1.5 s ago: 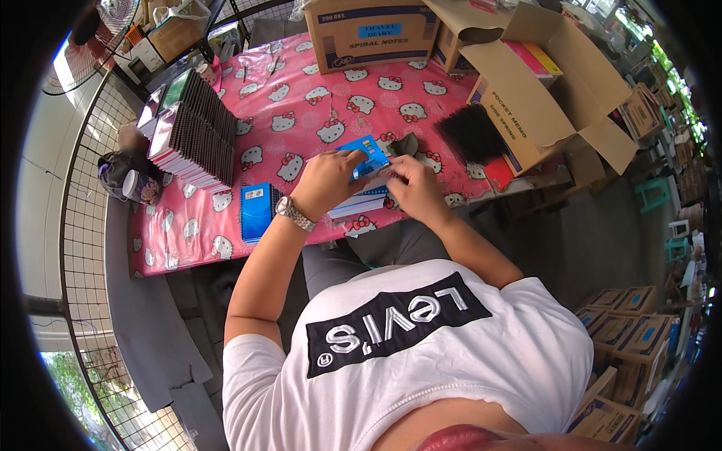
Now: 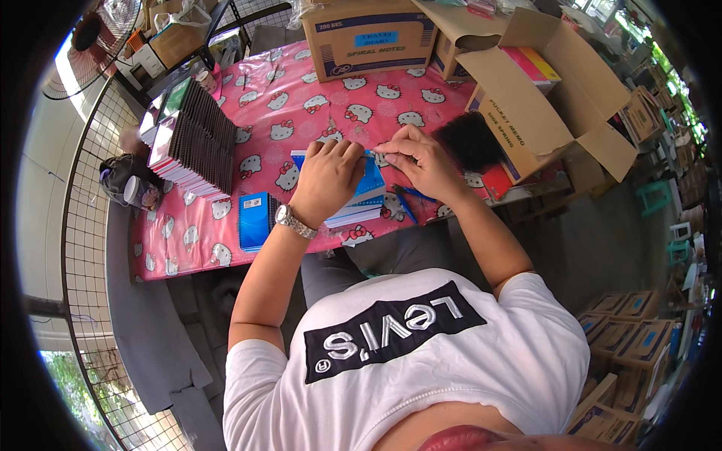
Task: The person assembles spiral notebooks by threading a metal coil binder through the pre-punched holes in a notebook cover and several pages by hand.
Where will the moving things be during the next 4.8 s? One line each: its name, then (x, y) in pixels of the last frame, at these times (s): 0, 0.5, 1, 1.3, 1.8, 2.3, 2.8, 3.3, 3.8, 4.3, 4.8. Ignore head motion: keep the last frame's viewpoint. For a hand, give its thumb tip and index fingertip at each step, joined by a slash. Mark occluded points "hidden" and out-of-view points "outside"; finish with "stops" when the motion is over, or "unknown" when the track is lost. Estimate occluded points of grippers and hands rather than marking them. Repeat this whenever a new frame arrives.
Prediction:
blue notebook: (352, 175) (353, 177) (354, 177) (351, 175) (348, 179) (343, 183) (347, 176) (345, 160) (348, 153) (242, 201) (258, 221)
black spiral coil: (397, 152) (393, 152) (395, 160) (395, 170) (377, 168) (344, 163) (347, 151) (340, 136) (340, 137) (296, 191) (274, 221)
blue-handled pliers: (406, 197) (406, 197) (406, 197) (406, 197) (406, 197) (406, 197) (406, 197) (406, 197) (328, 187) (406, 178) (398, 208)
curved dark green pad: (398, 157) (398, 157) (398, 157) (388, 141) (387, 145) (366, 149) (384, 136) (409, 157) stops
left hand: (359, 165)/(359, 155) (364, 167)/(364, 155) (366, 172)/(367, 161) (350, 171)/(342, 158) (360, 174)/(350, 156) (343, 168)/(335, 149) (327, 158)/(322, 148) (323, 153)/(320, 140) (324, 160)/(322, 150) (239, 164)/(237, 160) (255, 221)/(244, 202)
right hand: (390, 155)/(379, 146) (392, 164)/(378, 148) (384, 140)/(386, 136) (381, 150)/(381, 138) (390, 150)/(372, 149) (374, 145)/(357, 144) (375, 145)/(375, 135) (404, 206)/(415, 183) (352, 196)/(351, 160) (405, 189)/(409, 165) (441, 155)/(445, 146)

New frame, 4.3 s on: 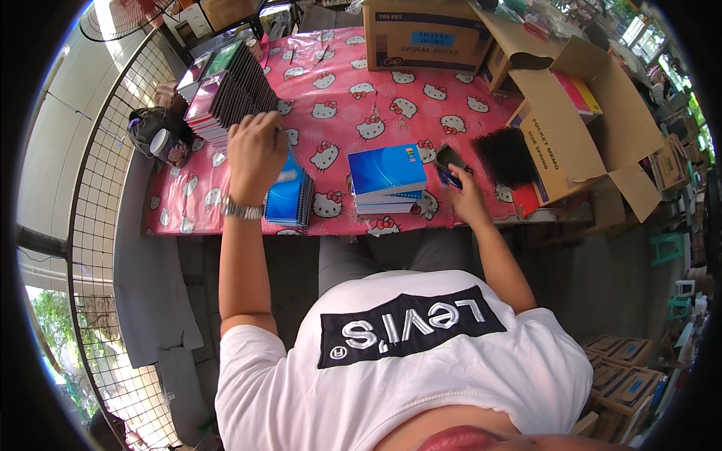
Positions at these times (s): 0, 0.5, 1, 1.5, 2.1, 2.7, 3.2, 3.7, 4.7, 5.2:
blue notebook: (282, 169) (287, 194) stops
blue notebook: (387, 169) (387, 169) (398, 166) (400, 163) (396, 166) (399, 164) (397, 166) (398, 166) (404, 164) (405, 166)
black spiral coil: (335, 171) (304, 196) (308, 189) stops
black spiral coil: hidden hidden (476, 143) (433, 185) (434, 179) (443, 167) (439, 178) (440, 178) (440, 152) (439, 158)
blue-handled pliers: (449, 177) (434, 205) stops
left hand: (283, 132)/(281, 128) (283, 194)/(275, 174) (389, 189)/(389, 168) (394, 177)/(397, 170) (393, 167)/(396, 157) (401, 180)/(403, 160) (397, 175)/(396, 161) (397, 173)/(395, 161) (407, 155)/(404, 144) (413, 162)/(416, 146)
right hand: (438, 190)/(446, 167) (476, 164)/(482, 156) (477, 145)/(475, 132) (430, 196)/(420, 175) (432, 188)/(428, 175) (440, 175)/(429, 155) (432, 183)/(422, 168) (432, 183)/(422, 173) (439, 154)/(435, 141) (434, 161)/(430, 140)

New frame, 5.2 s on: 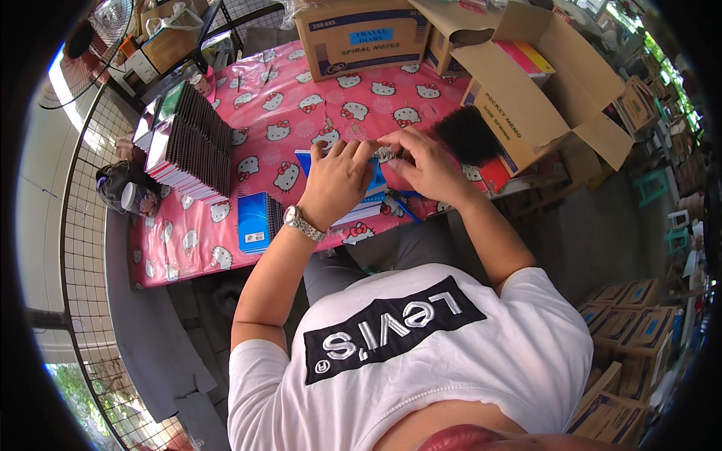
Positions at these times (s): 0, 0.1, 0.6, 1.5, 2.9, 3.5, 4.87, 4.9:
blue notebook: (352, 176) (352, 176) (348, 181) (358, 171) (361, 157) (354, 157) (253, 221) (254, 221)
black spiral coil: (394, 156) (396, 156) (392, 167) (408, 168) (361, 138) (349, 137) (270, 220) (271, 220)
blue-handled pliers: (402, 202) (402, 202) (402, 202) (402, 202) (402, 202) (411, 157) (406, 198) (406, 198)
curved dark green pad: hidden hidden (407, 153) (394, 143) (399, 152) (405, 153) stops
left hand: (369, 165)/(369, 149) (369, 168)/(370, 151) (368, 173)/(368, 161) (372, 178)/(362, 157) (330, 155)/(328, 144) (326, 161)/(323, 145) (245, 241)/(236, 236) (245, 240)/(236, 235)
right hand: (389, 160)/(382, 139) (389, 159)/(382, 135) (399, 130)/(396, 128) (409, 152)/(377, 146) (390, 160)/(400, 148) (402, 171)/(411, 145) (446, 150)/(451, 144) (447, 151)/(452, 145)

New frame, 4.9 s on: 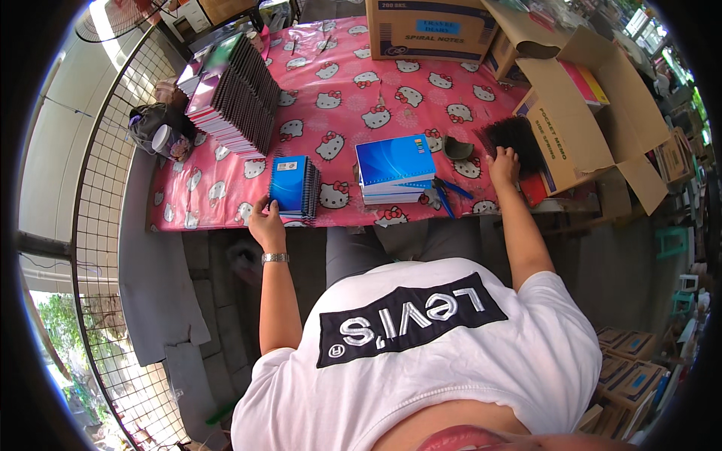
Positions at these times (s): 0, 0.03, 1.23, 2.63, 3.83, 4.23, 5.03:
blue notebook: (395, 160) (395, 160) (401, 156) (405, 160) (405, 161) (403, 144) (400, 122)
black spiral coil: hidden hidden (447, 137) (428, 167) (416, 143) (409, 122) (401, 111)
blue-handled pliers: (448, 193) (448, 193) (448, 193) (448, 193) (448, 193) (448, 193) (407, 174)
curved dark green pad: (457, 148) (457, 148) (457, 148) (445, 147) (434, 124) (446, 151) (452, 150)
left hand: (275, 202)/(267, 195) (275, 202)/(267, 195) (405, 136)/(406, 127) (405, 154)/(401, 139) (398, 148)/(392, 130) (382, 136)/(379, 126) (373, 139)/(373, 123)
right hand: (490, 154)/(497, 150) (491, 156)/(497, 151) (452, 144)/(445, 125) (437, 145)/(453, 141) (435, 137)/(415, 127) (436, 170)/(449, 146) (407, 177)/(398, 152)

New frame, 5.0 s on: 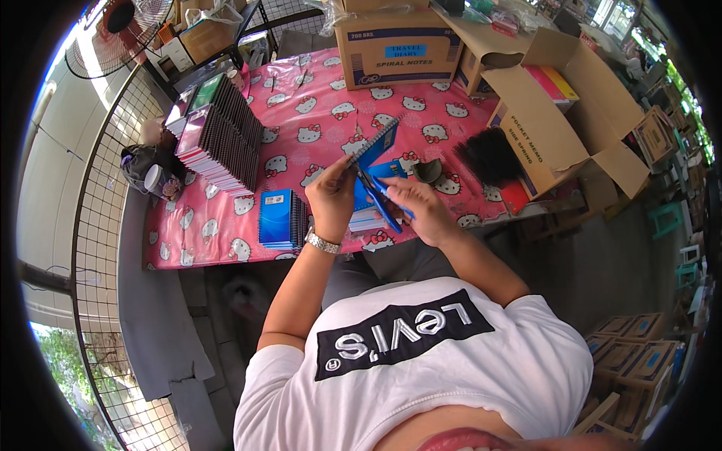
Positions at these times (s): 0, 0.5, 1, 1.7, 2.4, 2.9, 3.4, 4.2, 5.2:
blue notebook: (373, 150) (278, 217) stops
blue notebook: (378, 184) (378, 184) (378, 184) (387, 182) (383, 182) (387, 189) (388, 185) (397, 183) (396, 187)
black spiral coil: (373, 140) (294, 221) (293, 218) (295, 212) stops
black spiral coil: hidden hidden (463, 161) (428, 178) (418, 193) (420, 175) (425, 161) (424, 182) (406, 179)
blue-handled pliers: (380, 197) (428, 206) (434, 211) stops
curved dark green pad: (428, 170) (428, 170) (428, 170) (428, 170) (428, 170) hidden hidden (424, 172) (427, 144)
left hand: (352, 169)/(350, 153) (282, 193)/(282, 184) (271, 213)/(265, 193) (385, 201)/(386, 191) (383, 195)/(387, 182) (381, 180)/(389, 167) (395, 168)/(388, 162) (398, 176)/(399, 167) (390, 176)/(382, 161)
right hand: (385, 201)/(375, 179) (428, 209)/(434, 187) (459, 171)/(460, 163) (433, 181)/(423, 173) (418, 202)/(416, 191) (423, 175)/(415, 162) (422, 169)/(415, 154) (421, 161)/(424, 150) (420, 161)/(424, 147)

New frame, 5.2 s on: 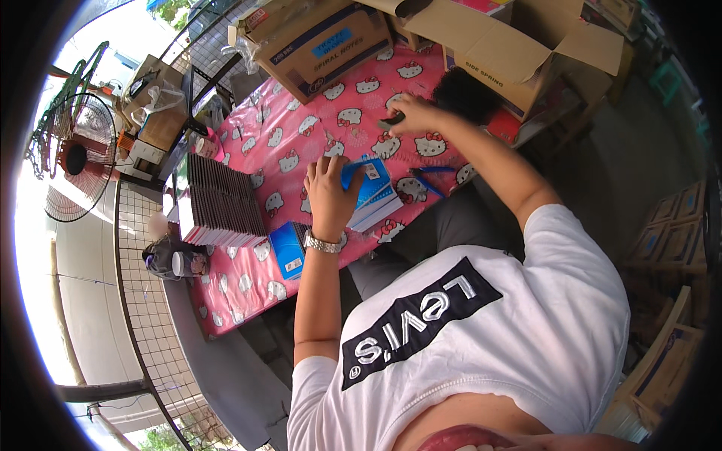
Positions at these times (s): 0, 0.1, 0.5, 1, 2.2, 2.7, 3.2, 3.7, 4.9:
blue notebook: (359, 184) (363, 178) (363, 185) (361, 190) (357, 189) (357, 177) (343, 153) (317, 163) (285, 243)
black spiral coil: (389, 160) (414, 154) (378, 163) (369, 167) (351, 169) (350, 155) (342, 146) (319, 157) (300, 244)
blue-handled pliers: (429, 178) (429, 178) (429, 178) (429, 178) (429, 178) (429, 178) (392, 176) (339, 195) (427, 188)
curved dark green pad: (394, 118) (409, 136) hidden hidden (357, 156) (406, 142) stops
left hand: (363, 170)/(348, 161) (365, 168)/(351, 159) (361, 172)/(348, 162) (354, 181)/(343, 170) (341, 177)/(330, 171) (332, 174)/(326, 168) (332, 174)/(326, 164) (302, 193)/(295, 183) (364, 210)/(361, 191)
right hand: (393, 138)/(392, 122) (401, 147)/(409, 133) (371, 168)/(376, 150) (363, 154)/(367, 156) (365, 157)/(346, 156) (403, 158)/(403, 131) (395, 197)/(389, 160) (357, 201)/(345, 182) (438, 114)/(435, 96)

